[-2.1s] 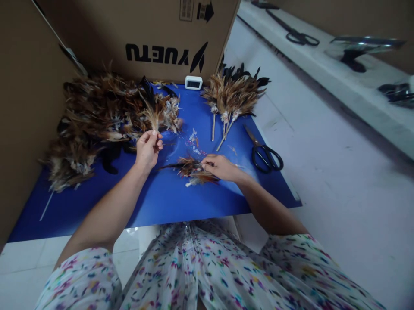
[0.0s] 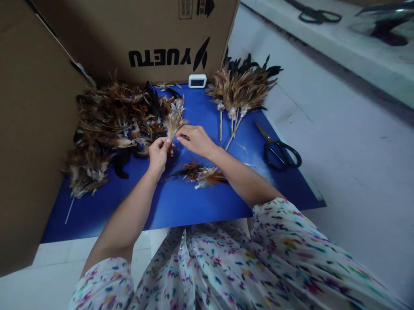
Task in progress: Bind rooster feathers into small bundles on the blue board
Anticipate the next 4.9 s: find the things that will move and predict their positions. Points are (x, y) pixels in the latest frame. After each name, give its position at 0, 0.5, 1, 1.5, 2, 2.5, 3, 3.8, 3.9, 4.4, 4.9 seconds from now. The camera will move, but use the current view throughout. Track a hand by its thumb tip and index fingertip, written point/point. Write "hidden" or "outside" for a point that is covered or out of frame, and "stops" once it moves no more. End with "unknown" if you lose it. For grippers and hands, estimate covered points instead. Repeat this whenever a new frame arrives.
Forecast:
small tan feather bundle: (173, 127) (177, 129) (178, 131) (179, 131) (178, 131) (177, 129) (175, 129) (164, 126) (164, 126) (165, 126) (169, 127)
small pale brown feather: hidden hidden hidden hidden hidden hidden hidden (186, 123) (187, 121) (198, 128) (190, 132)
right hand: (179, 137)/(175, 140) (179, 138)/(177, 140) (179, 140)/(177, 140) (181, 138)/(179, 139) (180, 140)/(177, 141) (179, 140)/(173, 139) (186, 124)/(182, 122) (190, 127)/(189, 127) (192, 125)/(192, 126) (207, 132)/(209, 137) (196, 131)/(205, 134)

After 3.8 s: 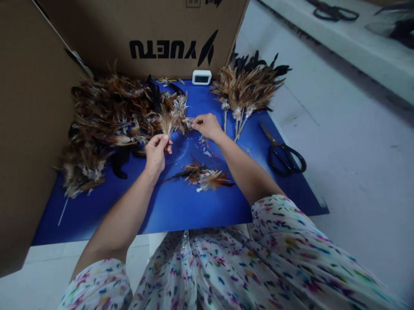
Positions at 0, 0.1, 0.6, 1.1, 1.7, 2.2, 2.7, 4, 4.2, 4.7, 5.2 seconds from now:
small tan feather bundle: (166, 124) (167, 124) (167, 124) (172, 125) (176, 128) (179, 129) (183, 131) (186, 134) (179, 129) (169, 124) (163, 122)
small pale brown feather: (189, 121) (190, 119) (202, 128) (194, 132) (188, 137) (186, 138) hidden hidden hidden hidden hidden
left hand: (170, 134)/(168, 140) (170, 134)/(168, 140) (171, 134)/(168, 140) (175, 136)/(171, 142) (179, 139)/(174, 142) (180, 140)/(177, 143) (184, 142)/(180, 146) (187, 146)/(183, 148) (181, 141)/(175, 145) (173, 135)/(167, 140) (169, 132)/(164, 137)
right hand: (193, 126)/(192, 126) (195, 124)/(195, 125) (211, 132)/(213, 137) (201, 131)/(210, 135) (198, 136)/(202, 140) (191, 143)/(190, 133) (192, 140)/(195, 144) (193, 133)/(192, 132) (203, 119)/(199, 122) (202, 139)/(198, 138) (194, 131)/(192, 131)

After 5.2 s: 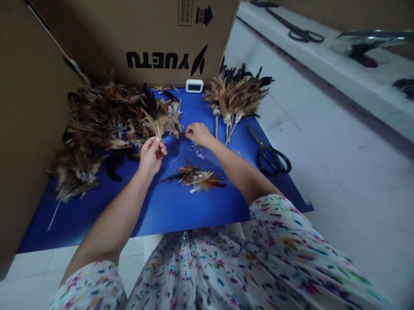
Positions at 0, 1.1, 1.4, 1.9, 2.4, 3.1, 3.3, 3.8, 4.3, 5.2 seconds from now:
small tan feather bundle: (157, 127) (159, 127) (159, 127) (162, 128) (164, 128) (165, 129) (166, 128) (173, 130) (186, 141) (189, 145)
small wispy tan feather: hidden hidden (187, 135) (206, 137) (205, 147) (204, 150) (205, 150) (193, 135) hidden hidden
left hand: (163, 136)/(159, 141) (163, 138)/(160, 141) (164, 138)/(160, 142) (166, 138)/(162, 143) (168, 140)/(164, 144) (169, 139)/(165, 144) (168, 139)/(165, 144) (176, 143)/(171, 148) (186, 149)/(181, 152) (185, 151)/(182, 155)
right hand: (187, 135)/(186, 136) (181, 134)/(179, 135) (186, 139)/(189, 140) (203, 142)/(204, 140) (203, 145)/(199, 143) (200, 142)/(200, 143) (197, 144)/(201, 141) (192, 149)/(192, 144) (189, 153)/(189, 148) (193, 152)/(187, 151)

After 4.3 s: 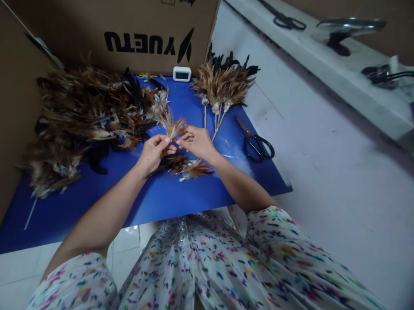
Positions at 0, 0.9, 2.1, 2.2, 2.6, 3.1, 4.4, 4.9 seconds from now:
small tan feather bundle: (173, 129) (177, 134) (178, 133) (174, 136) (183, 138) (173, 127) (177, 136) (177, 135)
left hand: (174, 137)/(169, 142) (173, 141)/(170, 145) (171, 142)/(171, 146) (171, 143)/(172, 147) (171, 139)/(172, 144) (164, 137)/(165, 140) (169, 145)/(172, 146) (170, 144)/(171, 147)
right hand: (177, 142)/(177, 137) (181, 141)/(175, 141) (176, 141)/(175, 144) (176, 139)/(172, 144) (172, 137)/(172, 133) (169, 140)/(168, 137) (175, 144)/(179, 146) (173, 144)/(174, 147)

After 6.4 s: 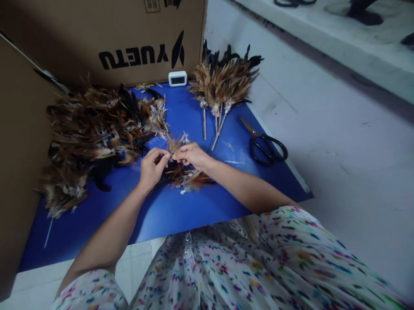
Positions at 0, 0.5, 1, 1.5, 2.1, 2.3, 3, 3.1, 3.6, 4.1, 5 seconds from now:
small tan feather bundle: (174, 146) (173, 150) (174, 151) (173, 151) (172, 155) (172, 154) (172, 156) (173, 156) (173, 160) (175, 163) (175, 163)
left hand: (169, 155)/(169, 158) (170, 153)/(167, 156) (171, 154)/(168, 157) (173, 155)/(170, 158) (173, 155)/(169, 157) (174, 156)/(165, 155) (174, 156)/(169, 157) (174, 156)/(168, 157) (176, 158)/(171, 158) stops
right hand: (170, 158)/(176, 159) (171, 159)/(179, 159) (173, 160)/(179, 161) (176, 157)/(177, 159) (176, 155)/(174, 151) (176, 155)/(176, 150) (176, 155)/(176, 148) (175, 154)/(176, 149) (176, 154)/(175, 154) (176, 155)/(175, 161) (176, 155)/(176, 160)

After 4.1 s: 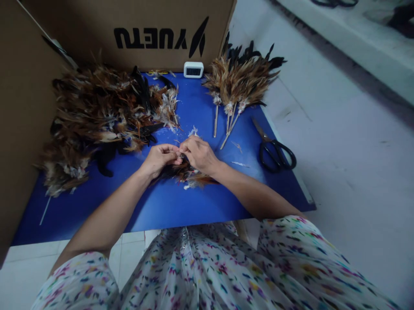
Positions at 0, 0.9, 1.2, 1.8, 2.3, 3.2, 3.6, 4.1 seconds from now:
right hand: (184, 149)/(182, 154) (184, 148)/(183, 154) (183, 151)/(182, 156) (177, 155)/(179, 160) (183, 150)/(175, 149) (182, 152)/(182, 155) (179, 153)/(180, 156) (178, 154)/(178, 156)

